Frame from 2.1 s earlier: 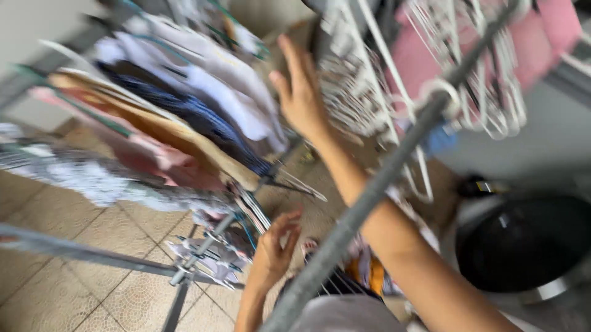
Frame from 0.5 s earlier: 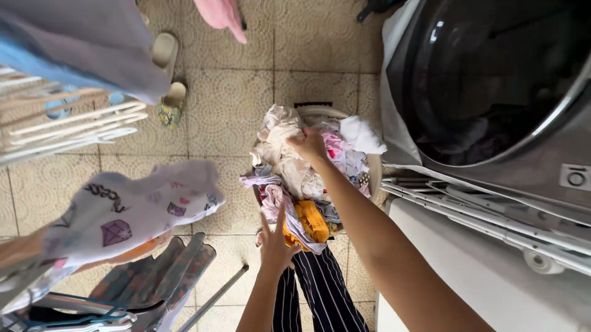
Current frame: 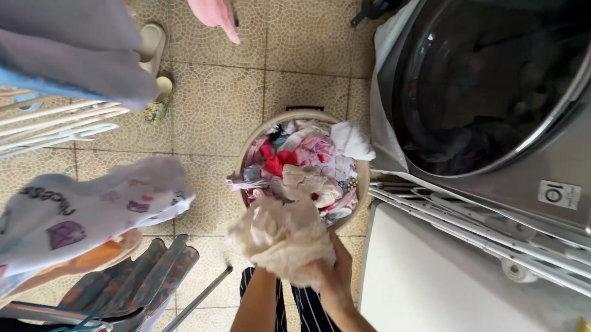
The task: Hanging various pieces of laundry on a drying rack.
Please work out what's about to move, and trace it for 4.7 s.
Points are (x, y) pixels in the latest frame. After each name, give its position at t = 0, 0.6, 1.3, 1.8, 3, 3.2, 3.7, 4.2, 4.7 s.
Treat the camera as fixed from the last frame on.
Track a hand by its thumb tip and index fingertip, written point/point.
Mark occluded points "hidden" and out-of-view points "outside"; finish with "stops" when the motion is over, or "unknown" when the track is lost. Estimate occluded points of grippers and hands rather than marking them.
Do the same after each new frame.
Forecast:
cream crinkled pants: (286, 238) (354, 307) hidden hidden hidden hidden hidden hidden hidden
left hand: (315, 226)/(290, 197) (291, 197)/(291, 190) unknown
right hand: (312, 263)/(310, 235) outside unknown

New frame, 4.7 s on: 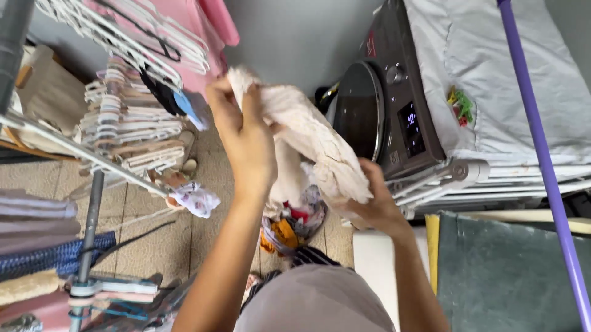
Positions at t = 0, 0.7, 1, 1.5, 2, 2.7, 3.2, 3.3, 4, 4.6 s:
cream crinkled pants: (305, 138) (294, 132) (325, 151) (281, 141) (254, 112) (298, 124) (290, 111) (293, 110) (232, 134) (266, 154)
left hand: (256, 86)/(251, 82) (246, 92)/(239, 87) (263, 91)/(261, 88) (216, 52)/(215, 49) (198, 2)/(222, 13) (304, 151)/(254, 81) (253, 82)/(252, 55) (217, 79)/(217, 58) (201, 75)/(198, 55) (191, 123)/(186, 113)
right hand: (338, 202)/(349, 160) (336, 171)/(343, 164) (385, 199)/(394, 190) (412, 244)/(400, 248) (301, 178)/(309, 141) (324, 98)/(276, 85) (314, 112)/(346, 55) (354, 84)/(369, 41) (306, 180)/(294, 154) (327, 132)/(324, 123)

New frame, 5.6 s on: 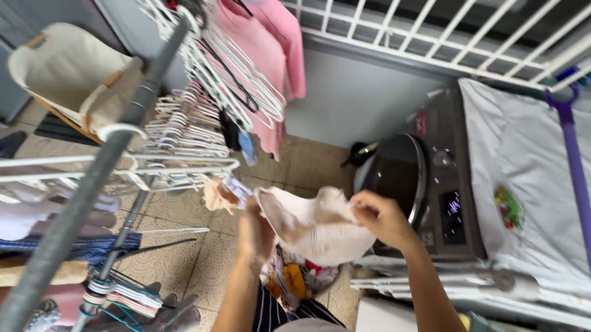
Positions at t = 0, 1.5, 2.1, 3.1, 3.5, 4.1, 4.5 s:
cream crinkled pants: (316, 226) (312, 205) (366, 210) (349, 208) (357, 202) (368, 213) (361, 210)
white wire hanger: hidden (349, 81) (468, 183) (415, 178) (436, 164) (413, 166) (436, 181)
left hand: (259, 197)/(267, 194) (307, 190)/(306, 161) (358, 170)/(357, 146) (327, 164)/(322, 153) (342, 165)/(342, 148) (323, 176)/(330, 164) (341, 189)/(349, 168)
right hand: (355, 208)/(354, 203) (380, 145)/(383, 134) (436, 236)/(409, 219) (409, 202)/(405, 183) (425, 196)/(423, 182) (470, 182)/(477, 162) (394, 203)/(396, 192)

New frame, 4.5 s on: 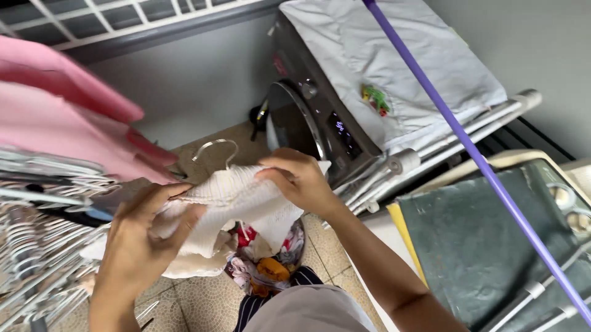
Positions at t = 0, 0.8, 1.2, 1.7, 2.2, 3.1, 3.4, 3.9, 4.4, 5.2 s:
cream crinkled pants: (235, 207) (132, 191) (92, 214) (127, 225) (175, 196) outside outside outside (1, 164) (43, 157)
white wire hanger: (227, 168) (157, 162) (127, 167) (106, 178) (95, 129) outside outside outside outside hidden
green clothespin: hidden hidden (246, 101) (183, 172) (160, 120) outside outside outside outside hidden
bunch of white hangers: (46, 175) (46, 175) (46, 175) (46, 175) (46, 175) outside outside outside outside outside
left hand: (196, 209)/(189, 183) (190, 201)/(177, 192) (195, 196)/(182, 190) (206, 187)/(195, 180) (167, 151)/(162, 135) (62, 210)/(59, 184) (49, 213)/(57, 188) (36, 226)/(50, 197) (45, 223)/(60, 197) (80, 221)/(96, 185)
right hand: (263, 175)/(259, 164) (376, 97)/(379, 89) (295, 102)/(284, 89) (270, 155)/(247, 152) (312, 125)/(304, 115) (23, 125)/(40, 125) (43, 142)/(44, 133) (90, 186)/(99, 167) (111, 167)/(104, 150) (183, 184)/(180, 173)

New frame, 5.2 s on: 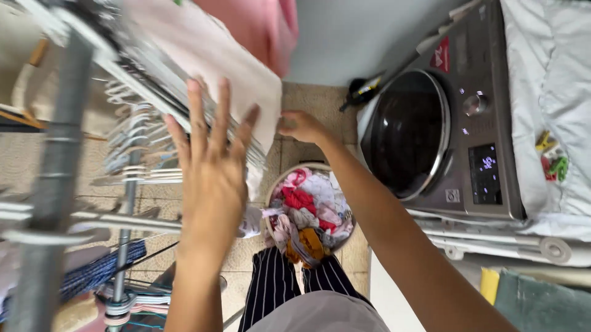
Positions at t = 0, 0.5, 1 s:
small white cloth: (341, 188) (341, 188) (355, 182)
left hand: (226, 153)/(256, 123) (324, 252)/(329, 245) (312, 249)/(315, 245)
right hand: (283, 136)/(282, 122) (337, 224)/(338, 216) (362, 189)/(363, 186)

